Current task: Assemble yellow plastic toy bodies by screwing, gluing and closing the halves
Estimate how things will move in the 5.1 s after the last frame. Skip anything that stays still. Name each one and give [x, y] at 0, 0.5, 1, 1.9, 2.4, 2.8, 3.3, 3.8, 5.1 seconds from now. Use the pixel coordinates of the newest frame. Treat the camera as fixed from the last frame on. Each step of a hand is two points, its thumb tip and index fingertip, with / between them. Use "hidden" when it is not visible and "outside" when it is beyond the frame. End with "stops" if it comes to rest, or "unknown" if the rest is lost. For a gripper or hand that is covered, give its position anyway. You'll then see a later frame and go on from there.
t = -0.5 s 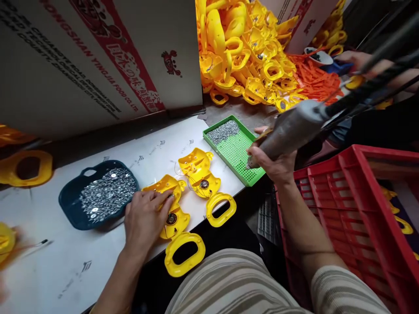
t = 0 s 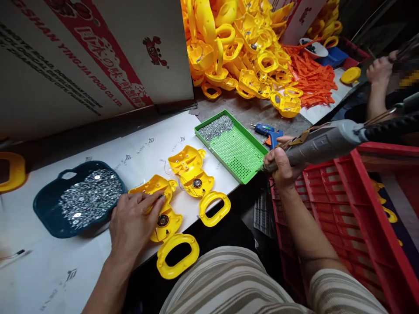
grey electric screwdriver: [316, 147] [309, 146] [303, 144] [196, 151] [177, 160] [177, 163] [175, 159] [174, 159] [177, 154]
yellow toy body half with handle: [164, 218] [163, 219] [164, 218] [164, 221] [162, 222] [162, 221] [162, 222] [162, 222] [158, 227]
left hand: [160, 198]/[162, 194] [162, 198]/[163, 194] [162, 198]/[164, 193] [165, 200]/[165, 200] [164, 200]/[165, 199] [164, 200]/[166, 200] [165, 200]/[164, 202] [165, 201]/[165, 202] [161, 199]/[161, 200]
right hand: [277, 147]/[275, 147] [272, 148]/[270, 145] [268, 147]/[268, 145] [139, 190]/[142, 168] [129, 196]/[129, 183] [130, 198]/[130, 182] [128, 197]/[129, 183] [128, 198]/[128, 181] [115, 214]/[133, 194]

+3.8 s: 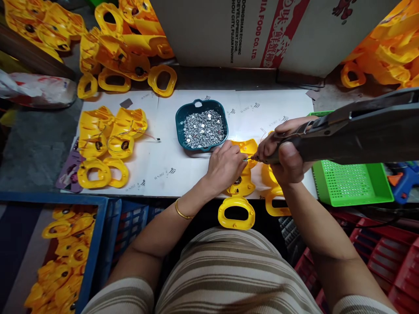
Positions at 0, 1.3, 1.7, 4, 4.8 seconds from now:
grey electric screwdriver: [346, 135] [334, 131] outside outside outside
yellow toy body half with handle: [240, 178] [235, 180] [226, 176] [235, 172] [235, 172]
yellow toy body half with handle: [270, 176] [270, 176] [270, 176] [278, 167] [278, 170]
left hand: [246, 162]/[243, 163] [243, 159]/[242, 159] [241, 163]/[239, 165] [287, 153]/[289, 156] [295, 153]/[291, 156]
right hand: [279, 148]/[277, 132] [250, 153]/[255, 144] outside outside outside

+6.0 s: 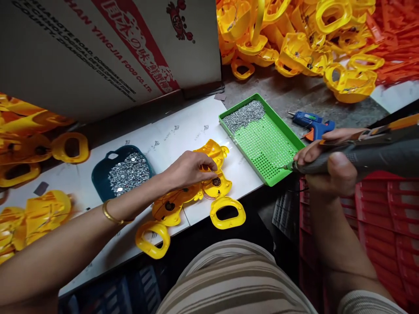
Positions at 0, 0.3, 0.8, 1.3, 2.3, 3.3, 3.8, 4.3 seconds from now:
grey electric screwdriver: [367, 155] [364, 156] [412, 147] [389, 142] [272, 139] [243, 116] hidden hidden
left hand: [218, 174]/[216, 171] [218, 174]/[220, 168] [221, 168]/[221, 163] [221, 167]/[221, 162] [216, 162]/[217, 158] stops
right hand: [331, 154]/[332, 139] [332, 155]/[335, 136] [334, 151]/[329, 136] [317, 149]/[315, 136] [269, 140]/[264, 116] [211, 141]/[213, 128] unknown

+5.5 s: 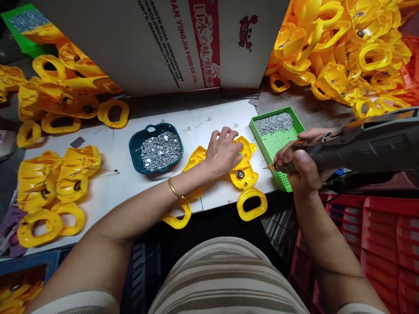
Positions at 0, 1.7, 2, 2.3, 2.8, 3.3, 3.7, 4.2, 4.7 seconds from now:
grey electric screwdriver: [357, 148] hidden [315, 119] [310, 116] [330, 123] [345, 158] [352, 171] [340, 164] [351, 158]
yellow toy body half with handle: [191, 186] [191, 186] [191, 186] [191, 186] [191, 186] [193, 183] [208, 170] [203, 168] [206, 166]
left hand: [242, 154]/[241, 150] [241, 157]/[241, 154] [241, 157]/[241, 154] [241, 157]/[243, 154] [240, 157]/[239, 154] [195, 197]/[206, 170] [221, 181]/[224, 160] [224, 192]/[230, 176] [166, 147]/[165, 147]

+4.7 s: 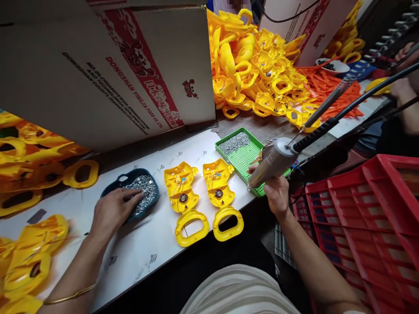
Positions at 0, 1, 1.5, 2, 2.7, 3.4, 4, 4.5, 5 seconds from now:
grey electric screwdriver: [274, 161] [262, 154] [270, 160] [263, 209] [244, 216] [232, 226] [234, 227] [228, 225] [247, 188]
left hand: [142, 193]/[142, 192] [136, 191]/[136, 187] [178, 217]/[184, 212] [230, 233]/[231, 226] [231, 233]/[231, 229] [230, 235]/[235, 233] [230, 236]/[234, 236] [233, 237]/[236, 233] [232, 226]/[226, 211]
right hand: [263, 188]/[257, 168] [253, 225]/[244, 218] [246, 180]/[245, 164] [267, 211]/[263, 193] [255, 223]/[247, 206] [244, 238]/[239, 214] [247, 230]/[237, 212] [240, 236]/[232, 214] [232, 192]/[234, 180]

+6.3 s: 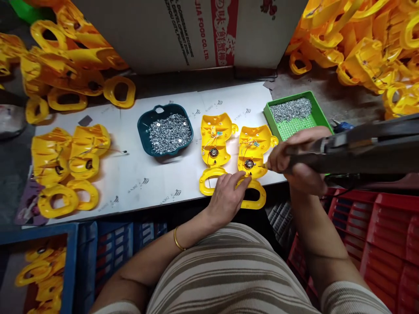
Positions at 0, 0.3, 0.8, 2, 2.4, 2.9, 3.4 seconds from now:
grey electric screwdriver: [354, 150] [372, 166] [378, 181] [338, 190] [329, 187] stops
left hand: [248, 190]/[253, 181] [194, 140]/[188, 131] [174, 131]/[173, 127] [245, 188]/[246, 188] [245, 188]/[247, 188] [251, 195]/[249, 184] [250, 193]/[247, 180]
right hand: [305, 169]/[299, 143] [338, 187]/[321, 160] [330, 202]/[310, 172] [321, 202]/[302, 176] [309, 200]/[296, 180] [327, 206]/[297, 176] [330, 203]/[303, 171]

